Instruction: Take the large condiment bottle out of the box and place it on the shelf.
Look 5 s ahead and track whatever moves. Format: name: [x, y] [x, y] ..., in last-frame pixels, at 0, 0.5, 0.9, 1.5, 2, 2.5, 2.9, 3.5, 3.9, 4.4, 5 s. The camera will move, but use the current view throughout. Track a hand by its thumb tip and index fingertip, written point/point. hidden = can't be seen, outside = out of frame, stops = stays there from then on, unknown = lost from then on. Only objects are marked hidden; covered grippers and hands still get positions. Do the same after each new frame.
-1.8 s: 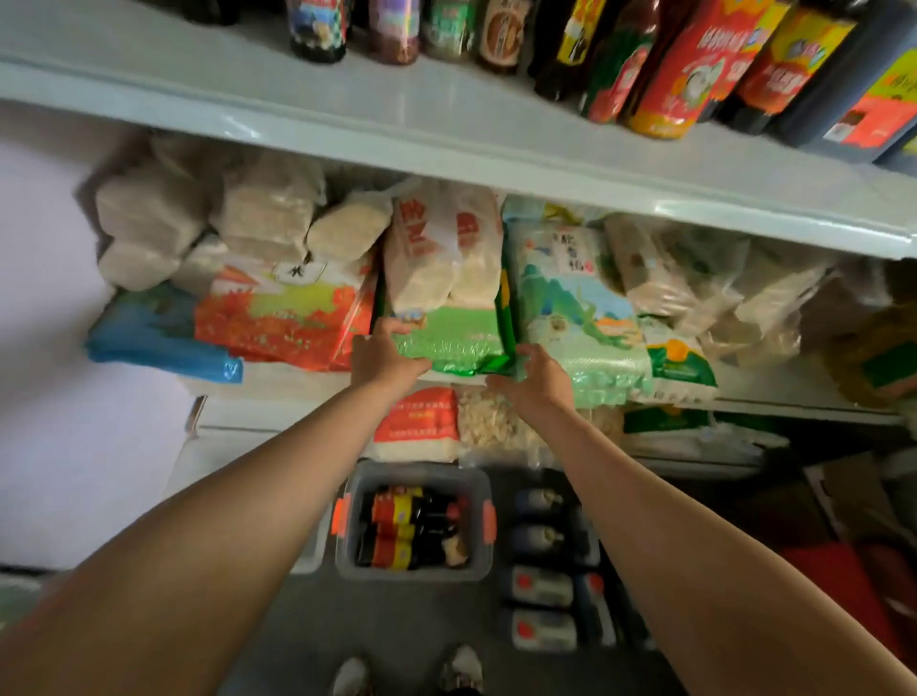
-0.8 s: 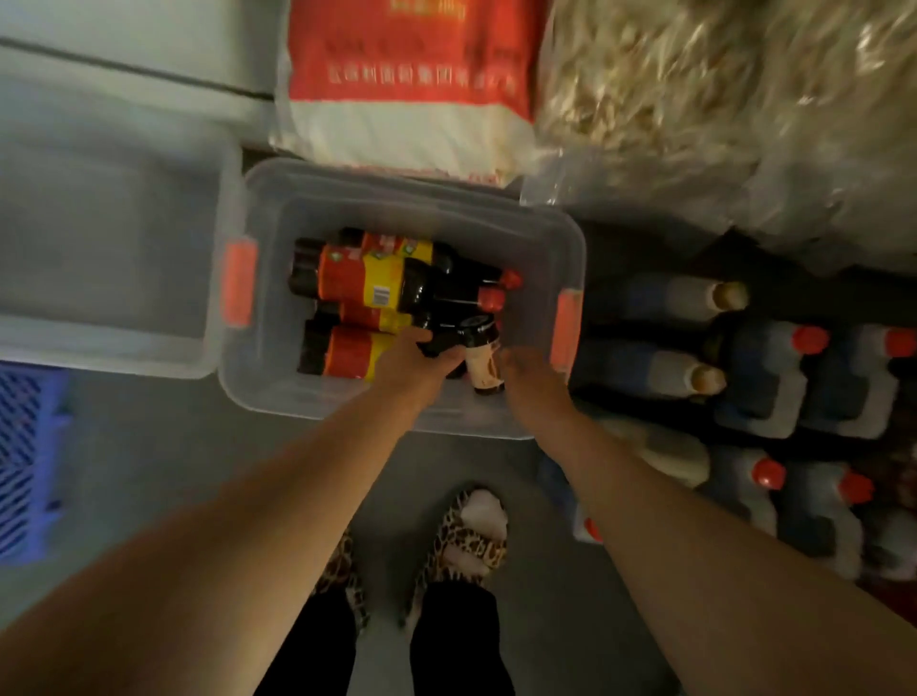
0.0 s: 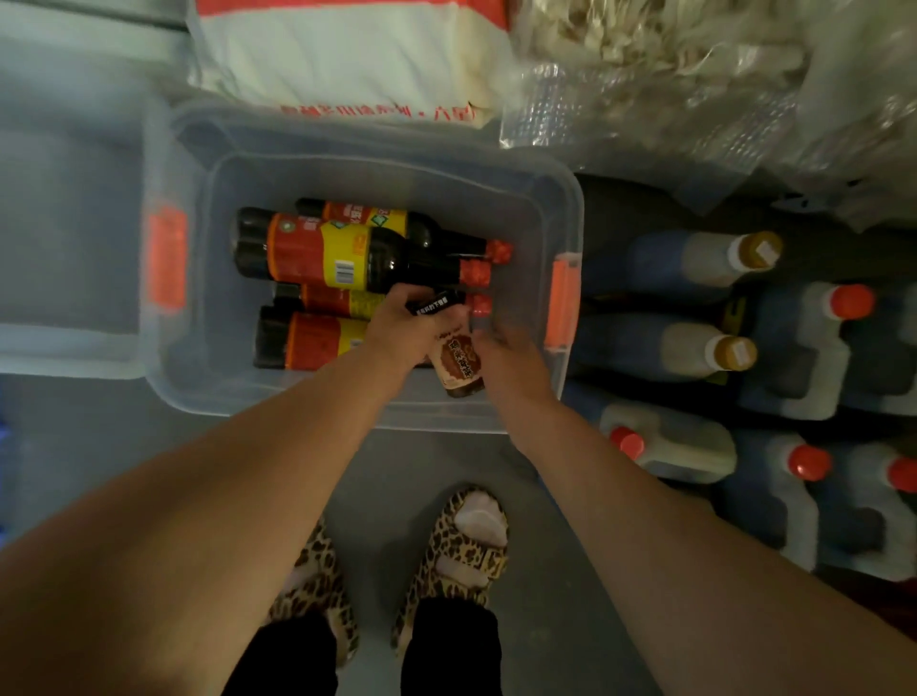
small black-lidded jar with tan label: [451, 349] [366, 169] hidden hidden hidden hidden hidden hidden hidden hidden hidden
right hand: [478, 326]/[470, 323] [391, 319]/[436, 178] unknown

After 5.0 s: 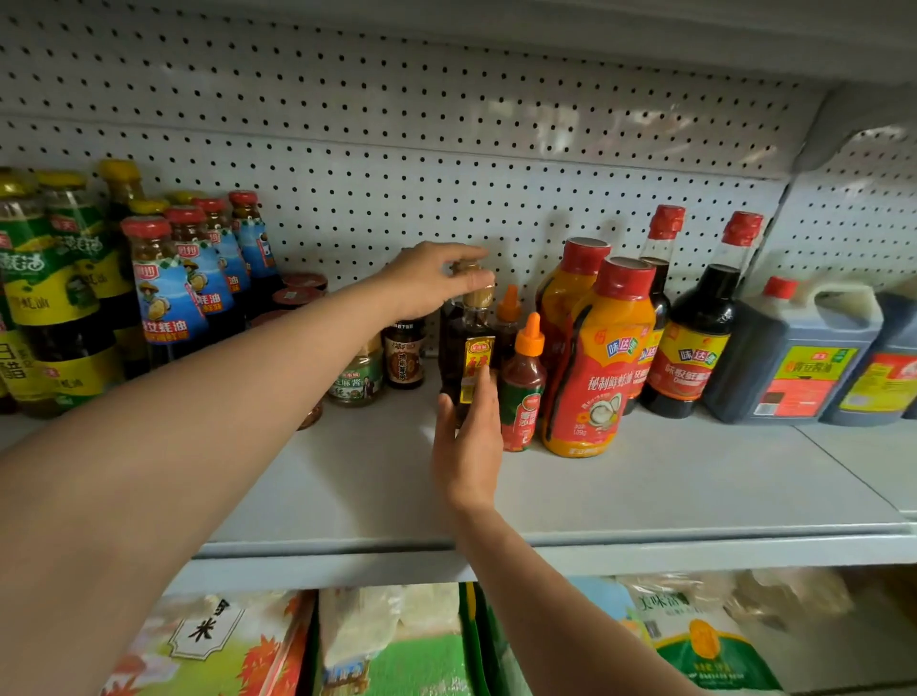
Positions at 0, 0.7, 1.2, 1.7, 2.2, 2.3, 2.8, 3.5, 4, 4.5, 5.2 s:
slim dark bottle with gold cap: [471, 349] [467, 345] [467, 341] [459, 343] [444, 323] [443, 316] [438, 305] [441, 304] [477, 310] stops
small chili sauce bottle with orange nozzle: [520, 390] [520, 390] [520, 390] [520, 390] [520, 390] [520, 390] [520, 390] [520, 390] [514, 379] [504, 378] [504, 377]
small chili sauce bottle with orange nozzle: [506, 334] [506, 334] [506, 334] [506, 334] [506, 334] [506, 334] [506, 334] [506, 334] [496, 350] [500, 334] [505, 313]
left hand: [493, 271]/[487, 246] [482, 287]/[479, 270] [475, 290]/[479, 273] [468, 283]/[469, 266] [459, 272]/[459, 258] [458, 270]/[457, 256] [454, 279]/[451, 247] [456, 287]/[449, 244] [537, 308]/[524, 291] [541, 347]/[519, 328] [532, 336]/[527, 326]
right hand: [446, 394]/[483, 360] [457, 365]/[494, 344] [458, 359]/[487, 333] [445, 374]/[477, 331] [447, 357]/[469, 321] [446, 352]/[466, 316] [445, 334]/[464, 310] [439, 349]/[459, 325] [524, 397]/[539, 379] [517, 396]/[525, 377] [512, 396]/[530, 372]

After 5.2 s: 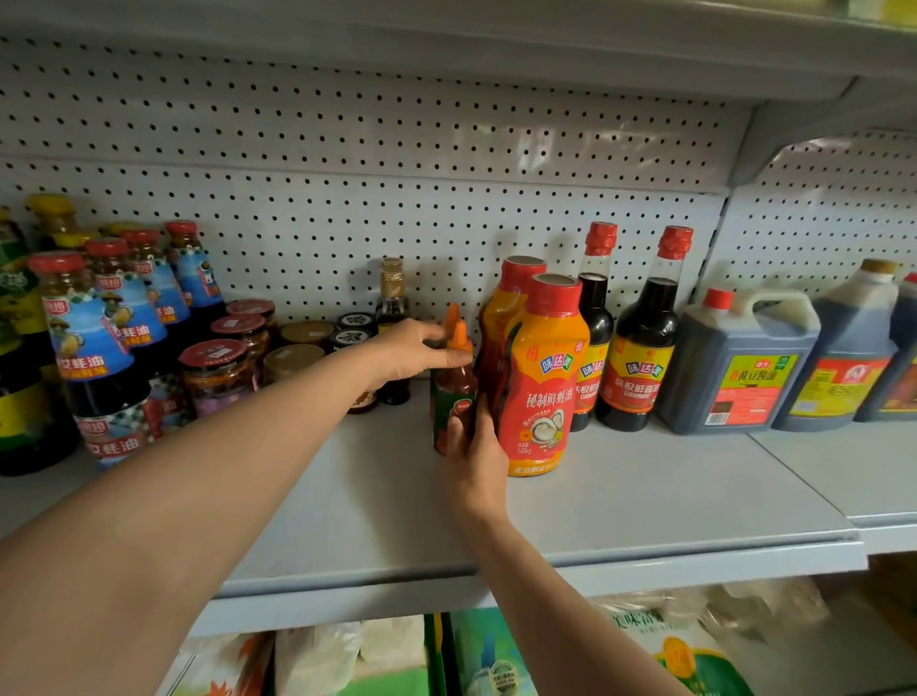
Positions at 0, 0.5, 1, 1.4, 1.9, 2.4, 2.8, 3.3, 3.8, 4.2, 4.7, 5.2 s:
small chili sauce bottle with orange nozzle: [454, 397] [450, 394] [449, 394] [446, 392] [442, 393] [438, 394] [438, 394] [438, 393] [435, 389] [431, 376] [428, 360] [426, 357]
left hand: [472, 356]/[471, 345] [467, 350]/[466, 340] [464, 352]/[464, 336] [461, 352]/[461, 342] [455, 351]/[456, 345] [459, 361]/[470, 308] [456, 373]/[462, 327] [443, 370]/[446, 318] [445, 368]/[443, 327] [440, 354]/[441, 309] [435, 335]/[431, 293] [438, 335]/[429, 289]
right hand: [457, 417]/[477, 392] [449, 418]/[468, 395] [447, 397]/[466, 375] [446, 381]/[461, 373] [435, 386]/[451, 374] [430, 403]/[448, 385] [435, 405]/[447, 386] [436, 407]/[450, 383] [435, 403]/[450, 381] [430, 386]/[441, 369] [429, 370]/[439, 353] [426, 367]/[445, 345]

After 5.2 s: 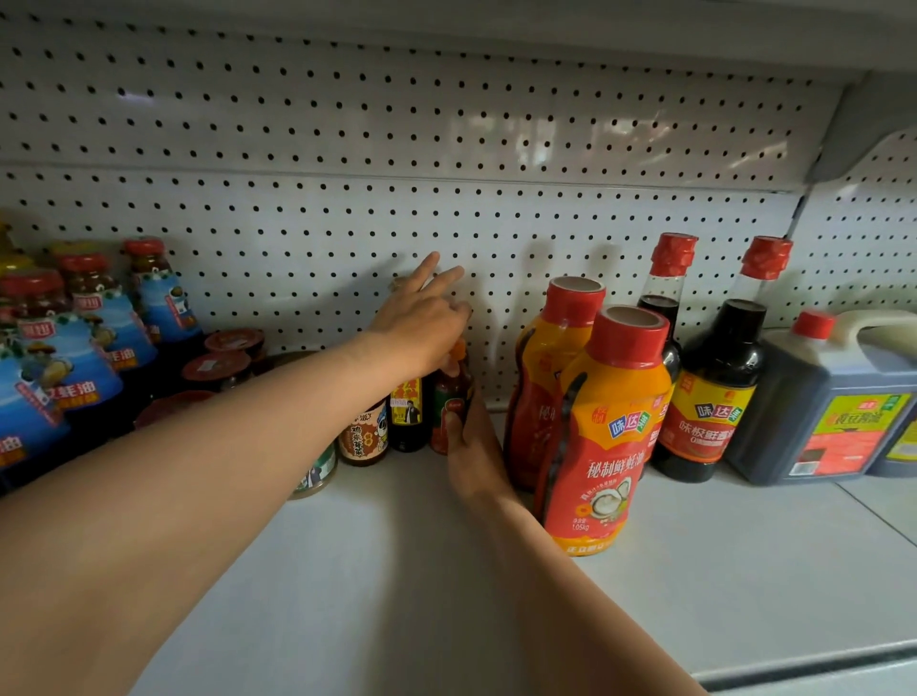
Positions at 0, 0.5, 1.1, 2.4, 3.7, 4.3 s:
small chili sauce bottle with orange nozzle: [450, 400] [474, 418] stops
orange oyster sauce bottle with red cap: [605, 435] [605, 435] [593, 432] [548, 417] [551, 424] [552, 424]
orange oyster sauce bottle with red cap: [546, 382] [546, 382] [544, 364] [530, 305] hidden hidden
left hand: [462, 371]/[449, 314] [512, 349]/[491, 272] [603, 488]/[527, 390] [572, 469]/[497, 378] [572, 412]/[561, 284] [560, 416]/[561, 290]
right hand: [447, 407]/[468, 377] [474, 464]/[481, 418] [611, 464]/[595, 432] [549, 483]/[565, 411] [543, 485]/[551, 432] [529, 501]/[571, 399]

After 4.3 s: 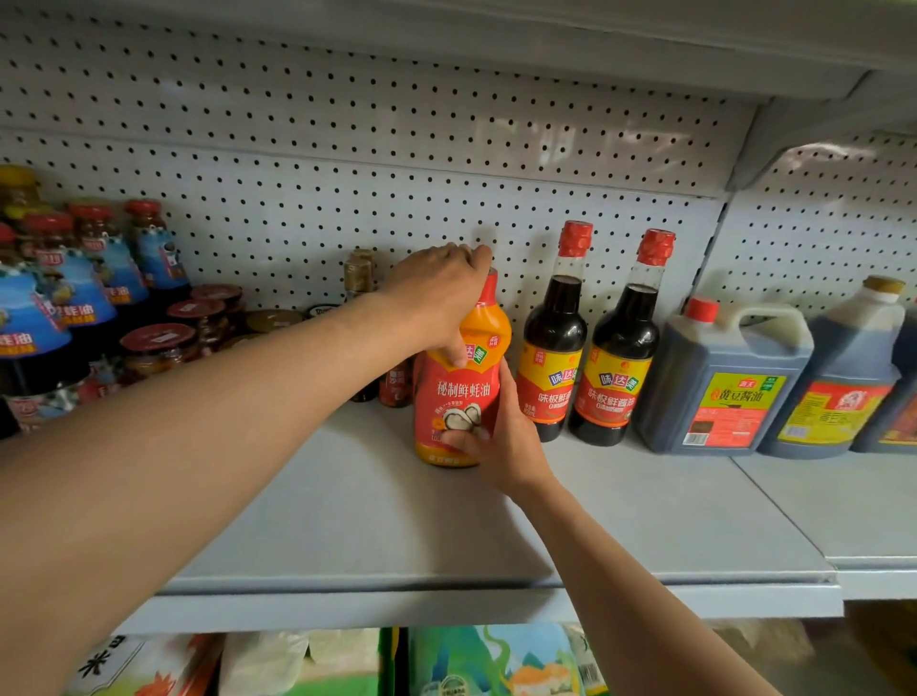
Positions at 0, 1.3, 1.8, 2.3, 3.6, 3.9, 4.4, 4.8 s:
orange oyster sauce bottle with red cap: [461, 373] [452, 340] stops
left hand: [463, 364]/[473, 260] [457, 330]/[459, 245] [457, 330]/[460, 250] [456, 330]/[461, 250] [452, 330]/[459, 236] [455, 332]/[451, 219] [316, 521]/[298, 431] outside
right hand: [443, 440]/[492, 361] [440, 392]/[478, 340] [437, 393]/[477, 339] [434, 375]/[455, 341] [431, 374]/[467, 355] [450, 395]/[475, 384] [387, 495]/[439, 456] outside/[298, 675]

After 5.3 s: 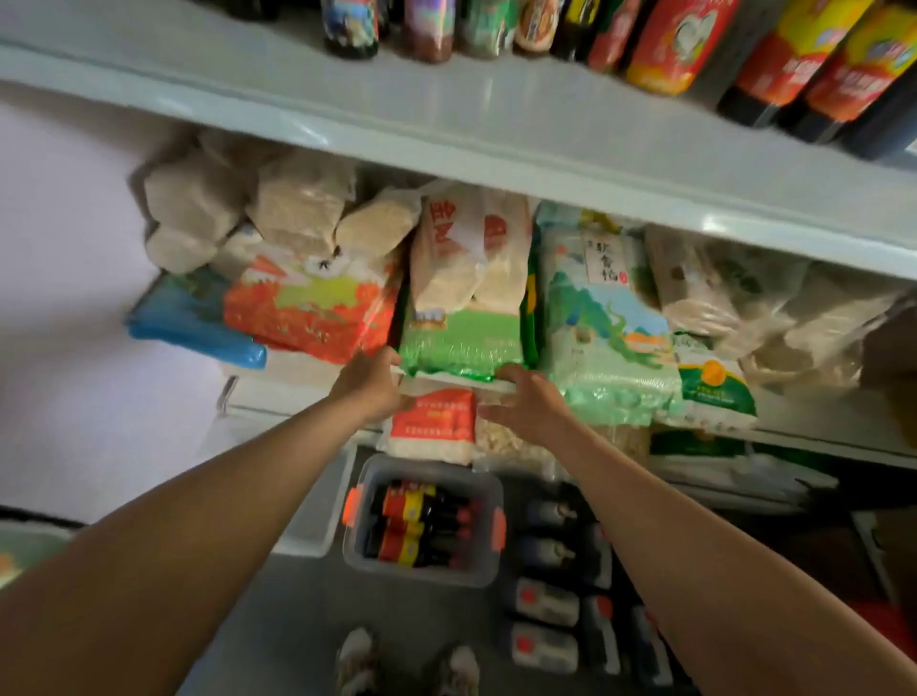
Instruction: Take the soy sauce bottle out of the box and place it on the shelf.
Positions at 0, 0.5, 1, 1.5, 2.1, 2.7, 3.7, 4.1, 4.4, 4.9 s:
soy sauce bottle with red cap: [417, 508] [417, 508] [417, 508] [416, 507] [414, 508] [410, 510] [527, 416] [686, 277] [892, 200] outside
left hand: [423, 405]/[398, 363] [415, 500]/[396, 487] [421, 508]/[410, 493] [428, 504]/[421, 489] [429, 508]/[415, 491] [426, 505]/[425, 494] [566, 329]/[561, 347] [763, 140]/[733, 166] outside outside
right hand: [477, 410]/[498, 375] [458, 509]/[468, 513] [454, 510]/[455, 523] [434, 508]/[432, 516] [448, 504]/[430, 504] [432, 492]/[424, 486] [526, 478]/[516, 456] [665, 373]/[647, 334] [828, 319]/[822, 272] [911, 206]/[891, 163]

